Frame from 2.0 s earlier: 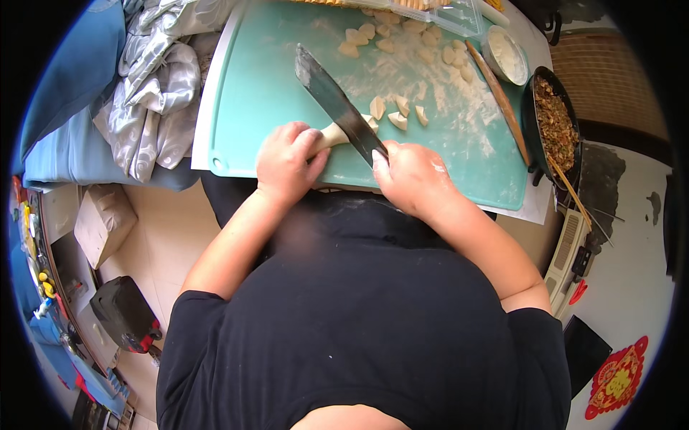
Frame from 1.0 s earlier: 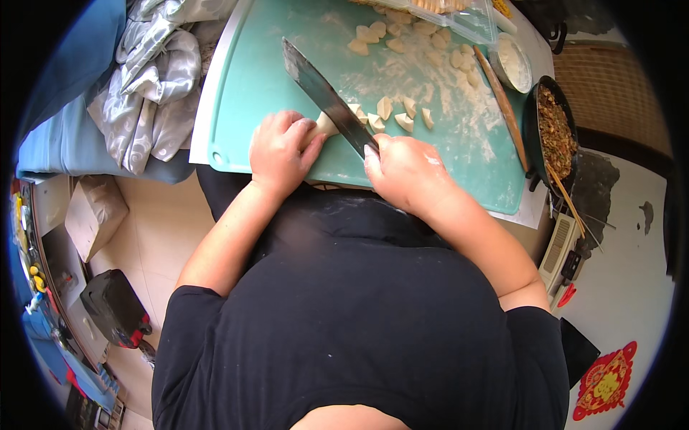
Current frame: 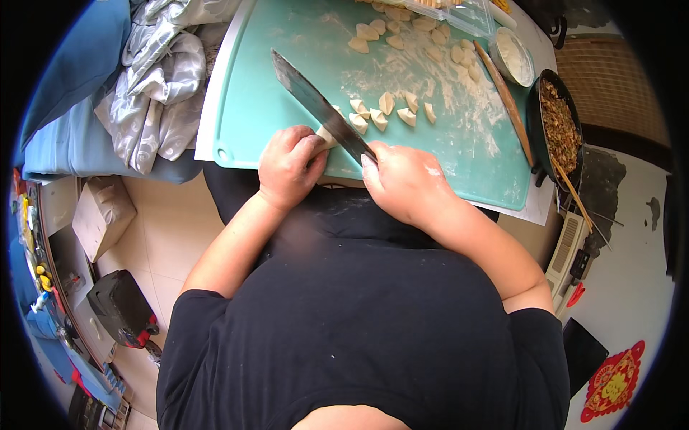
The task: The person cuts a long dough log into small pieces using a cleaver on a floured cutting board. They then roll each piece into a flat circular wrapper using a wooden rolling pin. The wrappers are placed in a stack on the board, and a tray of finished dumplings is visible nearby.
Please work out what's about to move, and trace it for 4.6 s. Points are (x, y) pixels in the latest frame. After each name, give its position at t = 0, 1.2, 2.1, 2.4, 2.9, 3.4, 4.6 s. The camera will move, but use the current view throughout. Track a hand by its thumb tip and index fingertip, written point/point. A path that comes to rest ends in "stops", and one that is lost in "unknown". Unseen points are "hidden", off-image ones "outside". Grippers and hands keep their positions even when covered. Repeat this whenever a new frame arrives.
steel cleaver: (323, 109) (507, 147) (499, 147) (491, 137) stops
dough log: (324, 139) (323, 81) (331, 129) (398, 136) (454, 135) (478, 116) (438, 133)
left hand: (321, 151)/(320, 142) (389, 98)/(409, 80) (332, 139)/(331, 112) (403, 101)/(409, 107) (466, 123)/(460, 117) (475, 120)/(475, 86) (438, 133)/(433, 111)
right hand: (367, 161)/(375, 163) (508, 195)/(498, 199) (502, 195)/(503, 186) (497, 182)/(513, 170) (499, 134)/(488, 116) (522, 85)/(470, 49) (469, 103)/(437, 85)

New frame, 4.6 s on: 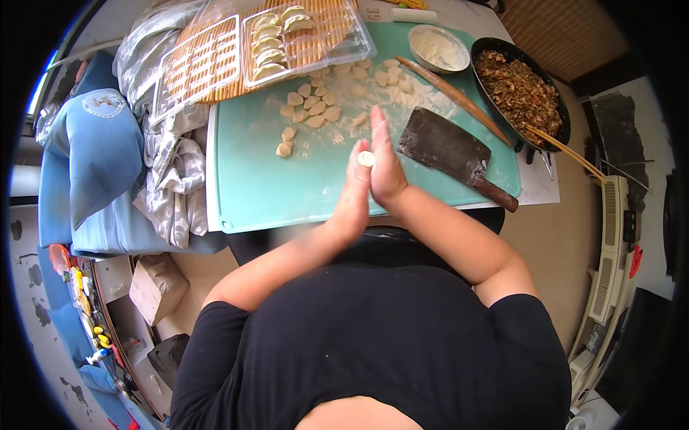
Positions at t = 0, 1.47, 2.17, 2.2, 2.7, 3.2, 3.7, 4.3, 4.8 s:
steel cleaver: (448, 148) (448, 148) (448, 148) (448, 148) (448, 148) (446, 149) (449, 143) (368, 156) (357, 157)
dough log: (366, 160) (269, 176) (271, 177) (272, 177) (269, 183) (340, 148) (347, 172) stops
left hand: (354, 162)/(362, 143) (257, 154)/(274, 155) (260, 155)/(277, 155) (260, 155)/(277, 155) (258, 160)/(269, 163) (345, 154)/(339, 139) (349, 185)/(342, 168) stops
right hand: (382, 122)/(367, 117) (310, 134)/(303, 111) (338, 153)/(320, 134) (343, 154)/(324, 136) (388, 118)/(383, 102) (481, 195)/(480, 167) (474, 183)/(477, 160) (414, 183)/(413, 178) (402, 182)/(407, 182)

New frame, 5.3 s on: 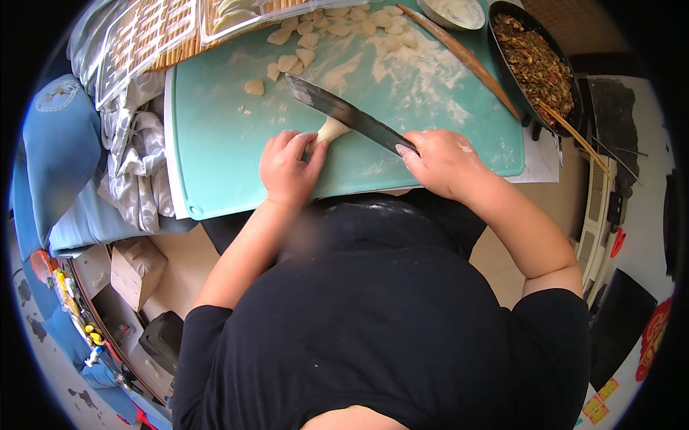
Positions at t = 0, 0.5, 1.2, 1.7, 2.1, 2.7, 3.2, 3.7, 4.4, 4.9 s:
steel cleaver: (350, 116) (338, 116) (333, 100) (318, 108) (324, 104) (424, 85) (431, 92) (427, 96) (450, 105) (450, 119)
dough log: (328, 132) (318, 132) (311, 132) (317, 135) (276, 141) (300, 131) stops
teal cutting board: (342, 99) (342, 99) (342, 99) (342, 99) (342, 99) (342, 99) (342, 99) (347, 84) (344, 73) (339, 75)
left hand: (319, 148)/(313, 136) (316, 139)/(309, 135) (317, 138)/(308, 129) (322, 146)/(319, 132) (285, 147)/(275, 136) (373, 172)/(361, 122) (340, 196)/(331, 150) (322, 188)/(333, 152) (326, 149)/(322, 139) (333, 151)/(324, 146)
right hand: (402, 148)/(406, 150) (396, 152)/(402, 154) (392, 141)/(395, 138) (376, 137)/(383, 136) (381, 132)/(387, 132) (459, 137)/(460, 140) (466, 147)/(467, 146) (464, 148)/(464, 143) (479, 146)/(493, 127) (365, 198)/(367, 193)

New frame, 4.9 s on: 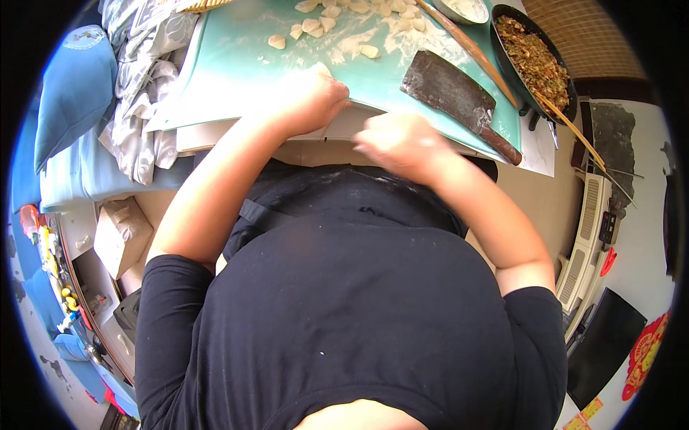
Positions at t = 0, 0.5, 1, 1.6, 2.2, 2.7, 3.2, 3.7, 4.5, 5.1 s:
steel cleaver: (451, 96) (451, 96) (451, 96) (452, 97) (366, 81) (340, 71) (334, 76) (320, 72) (326, 80) (318, 87)
dough log: (319, 71) (319, 71) (319, 71) (329, 82) (325, 80) (320, 81) (316, 85) (302, 82) (307, 94) (304, 99)
teal cutting board: (353, 56) (353, 56) (357, 70) stops
thin bamboo sliver: hidden (345, 137) (494, 100) stops
left hand: (342, 103)/(334, 99) (341, 104)/(333, 101) (333, 138)/(344, 121) (325, 96)/(323, 76) (316, 96)/(314, 88) (321, 99)/(317, 90) (319, 101)/(313, 91) (304, 93)/(296, 92) (312, 112)/(310, 101) (311, 111)/(308, 105)
right hand: (368, 147)/(370, 145) (359, 147)/(358, 147) (528, 117)/(525, 112) (492, 150)/(494, 128) (417, 122)/(411, 111) (391, 107)/(390, 104) (379, 108)/(389, 113) (373, 104)/(376, 103) (373, 110)/(380, 113) (363, 117)/(372, 122)

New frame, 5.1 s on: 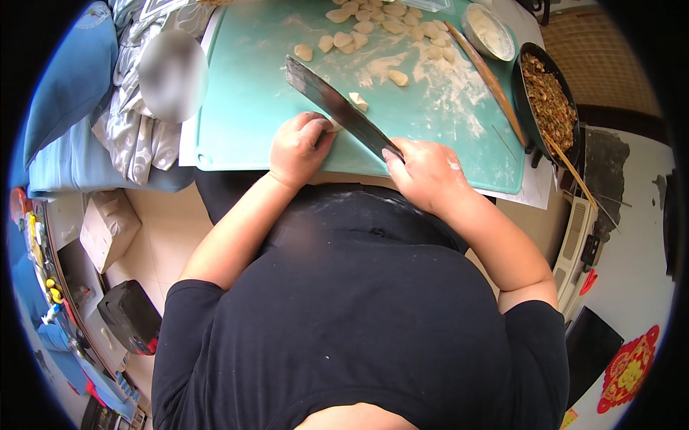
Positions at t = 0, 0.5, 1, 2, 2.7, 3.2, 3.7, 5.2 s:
steel cleaver: (342, 111) (349, 100) (491, 130) (474, 130) stops
left hand: (330, 133)/(329, 127) (329, 134)/(325, 124) (249, 79)/(243, 72) (354, 96)/(350, 84) (318, 109)/(336, 86) (334, 107)/(341, 88) (315, 77)/(328, 57) (392, 81)/(383, 73)
right hand: (389, 154)/(394, 156) (399, 147)/(402, 149) (502, 193)/(511, 164) (533, 149)/(537, 137) (460, 33)/(458, 27) (441, 29)/(432, 20) (385, 62)/(392, 33) (395, 89)/(388, 77)

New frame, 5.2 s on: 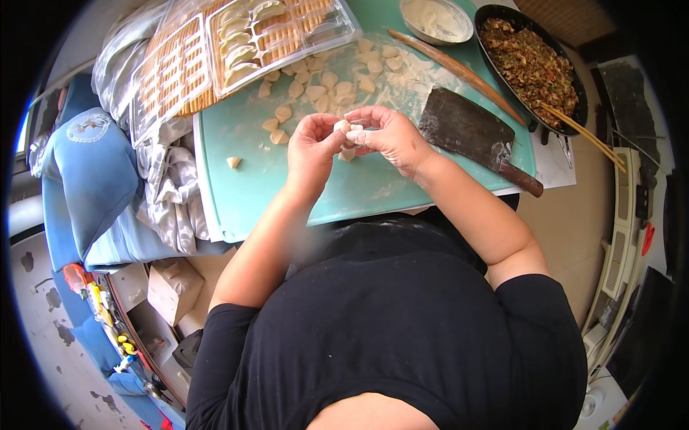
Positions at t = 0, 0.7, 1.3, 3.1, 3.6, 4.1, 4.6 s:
steel cleaver: (469, 131) (469, 131) (469, 131) (485, 114) outside outside outside
left hand: (346, 126)/(339, 120) (343, 135)/(340, 133) (330, 155)/(313, 117) (324, 138)/(315, 112) (329, 140)/(319, 109) (332, 145)/(319, 113) (323, 132)/(297, 106)
right hand: (350, 135)/(345, 121) (361, 142)/(355, 127) (385, 154)/(381, 127) (513, 166)/(519, 162) outside outside (433, 33)/(433, 16)

